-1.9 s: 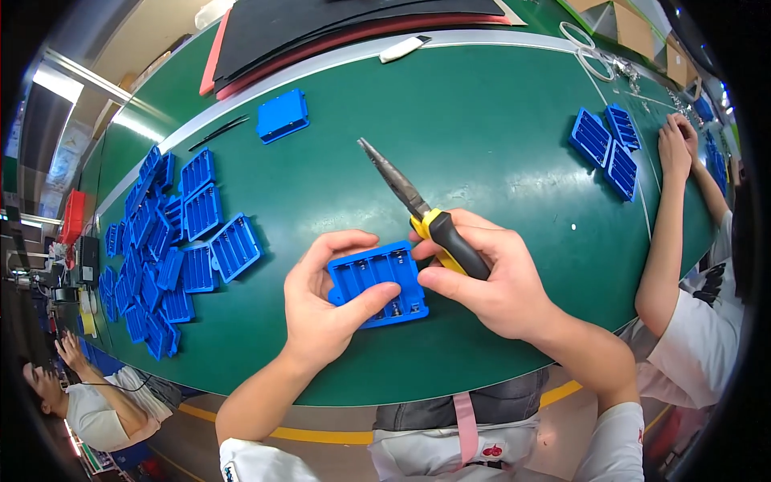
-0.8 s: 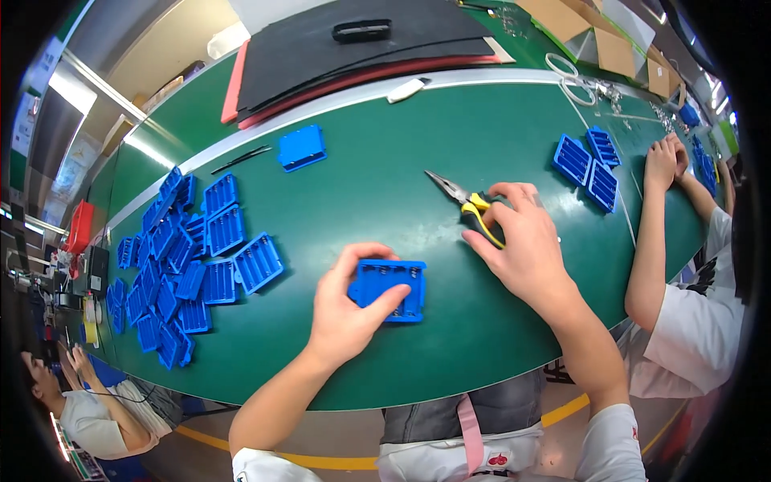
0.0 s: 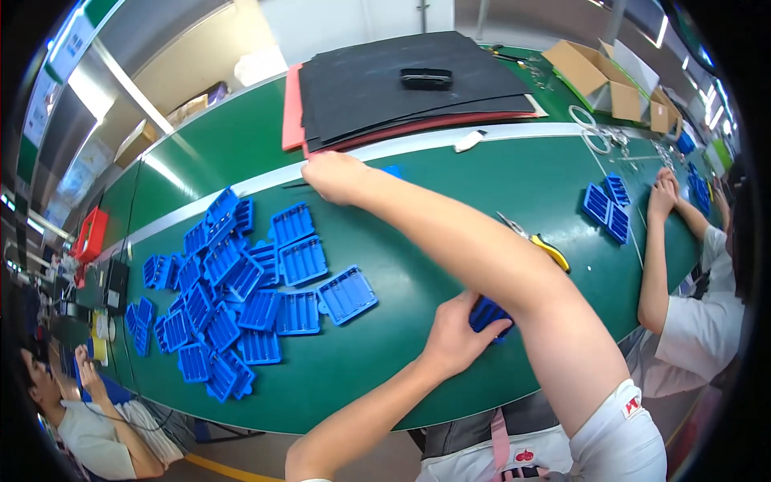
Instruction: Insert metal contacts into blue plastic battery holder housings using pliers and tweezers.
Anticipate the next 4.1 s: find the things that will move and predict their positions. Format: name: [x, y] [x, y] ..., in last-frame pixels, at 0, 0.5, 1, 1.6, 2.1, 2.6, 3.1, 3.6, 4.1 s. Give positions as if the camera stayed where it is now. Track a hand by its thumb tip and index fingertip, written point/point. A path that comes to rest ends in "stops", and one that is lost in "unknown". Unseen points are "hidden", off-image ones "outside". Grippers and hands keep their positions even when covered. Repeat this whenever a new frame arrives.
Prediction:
blue plastic battery holder: [489, 317] [483, 322] [468, 306] [479, 310] stops
black metal tweezers: [298, 183] [541, 232] [552, 276] [533, 290] [528, 289] [530, 291] [537, 284] [529, 284] [535, 285]
left hand: [509, 322]/[496, 294] [498, 340]/[477, 281] [486, 314]/[492, 279] [484, 315]/[492, 284] [483, 315]/[494, 286] [482, 318]/[495, 289] [487, 317]/[492, 291] stops
right hand: [323, 182]/[321, 177] [525, 211]/[525, 230] [537, 289]/[528, 282] [522, 307]/[517, 297] [518, 301]/[510, 297] [519, 306]/[515, 301] [524, 298]/[519, 287] [523, 289]/[516, 287] [531, 288]/[519, 289]

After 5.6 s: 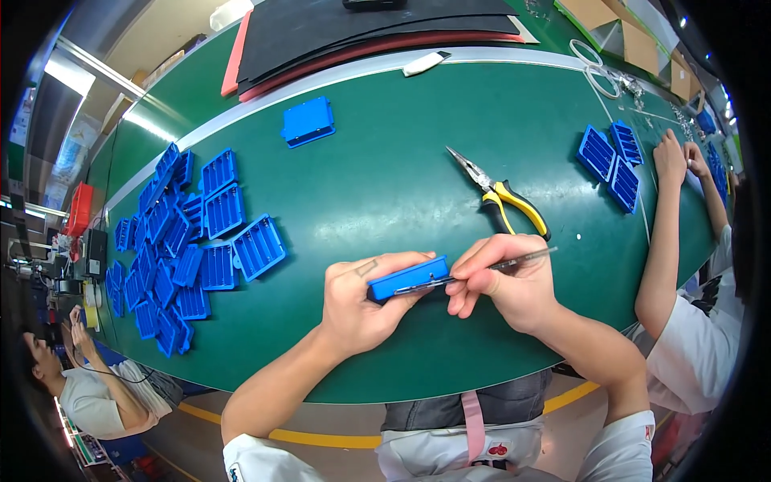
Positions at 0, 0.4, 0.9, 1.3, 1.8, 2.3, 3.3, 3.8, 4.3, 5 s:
blue plastic battery holder: [407, 278] [408, 275] [400, 273] [406, 284] [407, 290] [401, 271] [407, 287] [392, 293] [353, 237] [381, 260]
yellow and black needle-nose pliers: [493, 192] [493, 192] [493, 192] [493, 192] [493, 192] [493, 192] [493, 192] [493, 192] [493, 192] [474, 236]
black metal tweezers: [477, 270] [508, 231] [453, 262] [431, 287] [430, 285] [429, 344] [450, 268] [430, 291] [442, 259] [442, 259]
left hand: [426, 287]/[428, 261] [427, 289]/[424, 264] [425, 288]/[400, 258] [435, 305]/[408, 271] [436, 304]/[416, 279] [421, 286]/[405, 267] [422, 289]/[415, 265] [414, 296]/[406, 265] [361, 238]/[345, 220] [393, 265]/[382, 240]
right hand: [466, 275]/[460, 274] [518, 223]/[502, 221] [456, 270]/[461, 263] [445, 282]/[464, 280] [439, 286]/[467, 283] [421, 349]/[470, 324] [437, 277]/[434, 262] [431, 291]/[432, 279] [481, 238]/[504, 209] [482, 270]/[488, 242]

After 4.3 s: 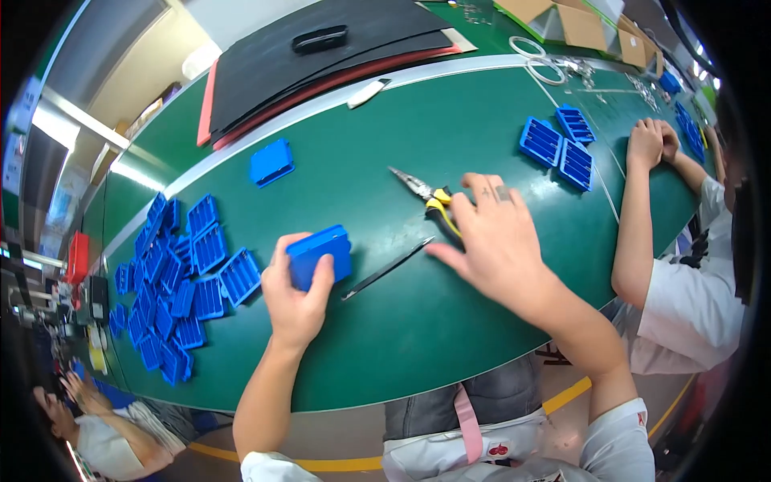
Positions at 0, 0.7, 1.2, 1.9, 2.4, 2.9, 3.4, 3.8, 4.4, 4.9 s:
blue plastic battery holder: [319, 257] [345, 273] [354, 283] [358, 287] [344, 276] [349, 277] [350, 283] [351, 281] [332, 266] [363, 283]
yellow and black needle-nose pliers: [435, 199] [425, 241] [426, 250] [430, 253] [433, 243] [457, 176] [448, 189] [480, 171] stops
black metal tweezers: [388, 269] [388, 269] [388, 269] [388, 269] [388, 269] [388, 269] [388, 269] [388, 269] [423, 242] [392, 285]
left hand: [326, 256]/[312, 242] [356, 276]/[344, 256] [365, 287]/[353, 263] [368, 293]/[359, 268] [354, 277]/[345, 256] [360, 286]/[345, 248] [345, 285]/[342, 264] [337, 275]/[341, 258] [295, 254]/[322, 239] [381, 306]/[354, 255]
right hand: [438, 242]/[454, 212] [438, 270]/[437, 244] [439, 274]/[440, 253] [444, 274]/[448, 254] [449, 252]/[450, 239] [459, 198]/[461, 187] [449, 212]/[452, 198] [484, 188]/[494, 175] [440, 236]/[437, 222] [399, 290]/[422, 280]

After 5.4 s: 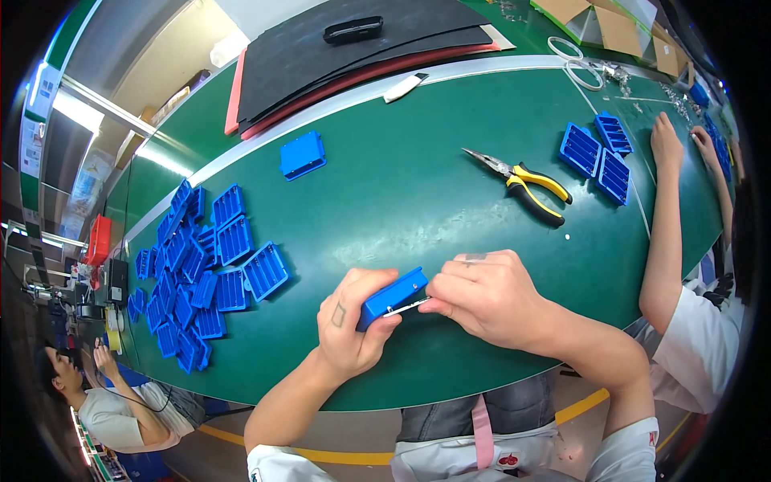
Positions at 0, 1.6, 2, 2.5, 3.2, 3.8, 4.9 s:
blue plastic battery holder: [392, 298] [386, 294] [423, 237] [387, 265] [409, 310] [400, 288] [342, 245]
yellow and black needle-nose pliers: [514, 176] [514, 176] [514, 176] [514, 176] [514, 176] [514, 176] [480, 232]
black metal tweezers: [419, 302] [456, 242] [487, 234] [464, 244] [445, 213] stops
left hand: [410, 317]/[388, 274] [388, 308]/[387, 308] [380, 292]/[366, 241] [372, 279]/[363, 243] [404, 288]/[404, 273] [417, 326]/[383, 242] [308, 246]/[351, 221]
right hand: [422, 309]/[449, 297] [439, 264]/[425, 267] [446, 254]/[459, 247] [435, 270]/[435, 253] [421, 314]/[400, 258] [433, 278]/[421, 247] [460, 266]/[455, 238]

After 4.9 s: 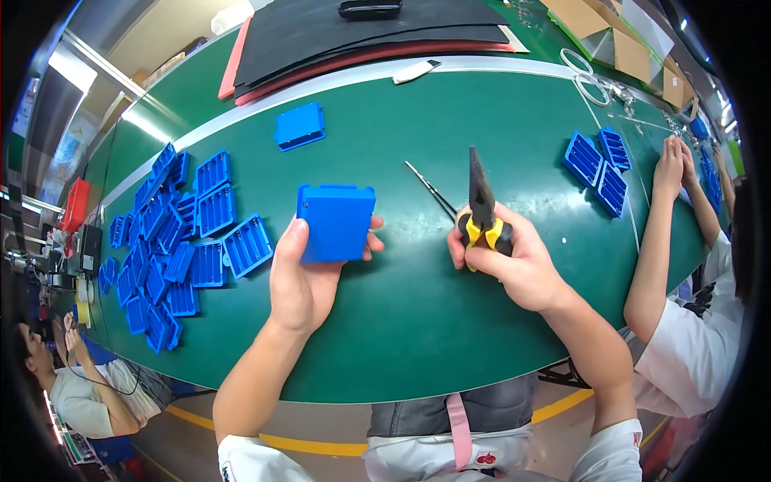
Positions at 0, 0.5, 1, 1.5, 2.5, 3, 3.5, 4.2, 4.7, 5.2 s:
blue plastic battery holder: [336, 223] [355, 255] [362, 286] [366, 293] [344, 290] [352, 305] [360, 322] stops
yellow and black needle-nose pliers: [484, 223] [458, 259] [468, 279] [467, 281] [433, 282] [445, 269] [463, 290] stops
left hand: [301, 220]/[346, 199] [375, 269]/[353, 221] [396, 299]/[393, 264] [403, 308]/[399, 269] [357, 306]/[344, 279] [361, 285]/[362, 268] [395, 320]/[394, 295] [396, 325]/[394, 296] [401, 335]/[389, 291] [399, 323]/[393, 296]
right hand: [459, 256]/[456, 228] [444, 283]/[441, 277] [465, 295]/[471, 267] [463, 294]/[476, 274] [423, 299]/[442, 280] [434, 290]/[451, 270] [458, 313]/[474, 288] unknown

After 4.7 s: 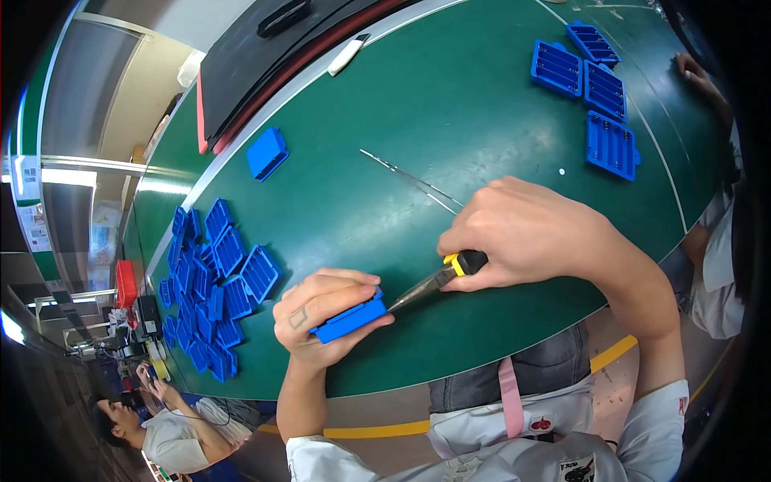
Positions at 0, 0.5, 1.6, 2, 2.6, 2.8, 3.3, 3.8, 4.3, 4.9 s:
blue plastic battery holder: [349, 318] [351, 321] [339, 258] [320, 255] [329, 238] [331, 240] [306, 252] [312, 254] [254, 257] [315, 262]
yellow and black needle-nose pliers: [452, 269] [454, 268] [426, 225] [431, 210] [431, 223] [422, 221] [426, 227] [424, 238] [448, 205] [433, 240]
small metal battery contact plate: hidden hidden hidden hidden hidden hidden hidden [329, 259] [340, 216] [326, 256]
left hand: [400, 322]/[368, 287] [395, 311]/[371, 292] [353, 282]/[346, 284] [364, 272]/[313, 279] [358, 276]/[283, 217] [349, 283]/[282, 205] [306, 290]/[289, 205] [321, 284]/[297, 207] [248, 266]/[262, 221] [290, 281]/[304, 213]
right hand: [455, 287]/[468, 259] [456, 286]/[467, 260] [421, 259]/[417, 242] [424, 250]/[409, 227] [445, 247]/[453, 232] [440, 256]/[443, 238] [443, 260]/[443, 236] [442, 267]/[446, 242] [461, 247]/[455, 222] [452, 267]/[446, 246]

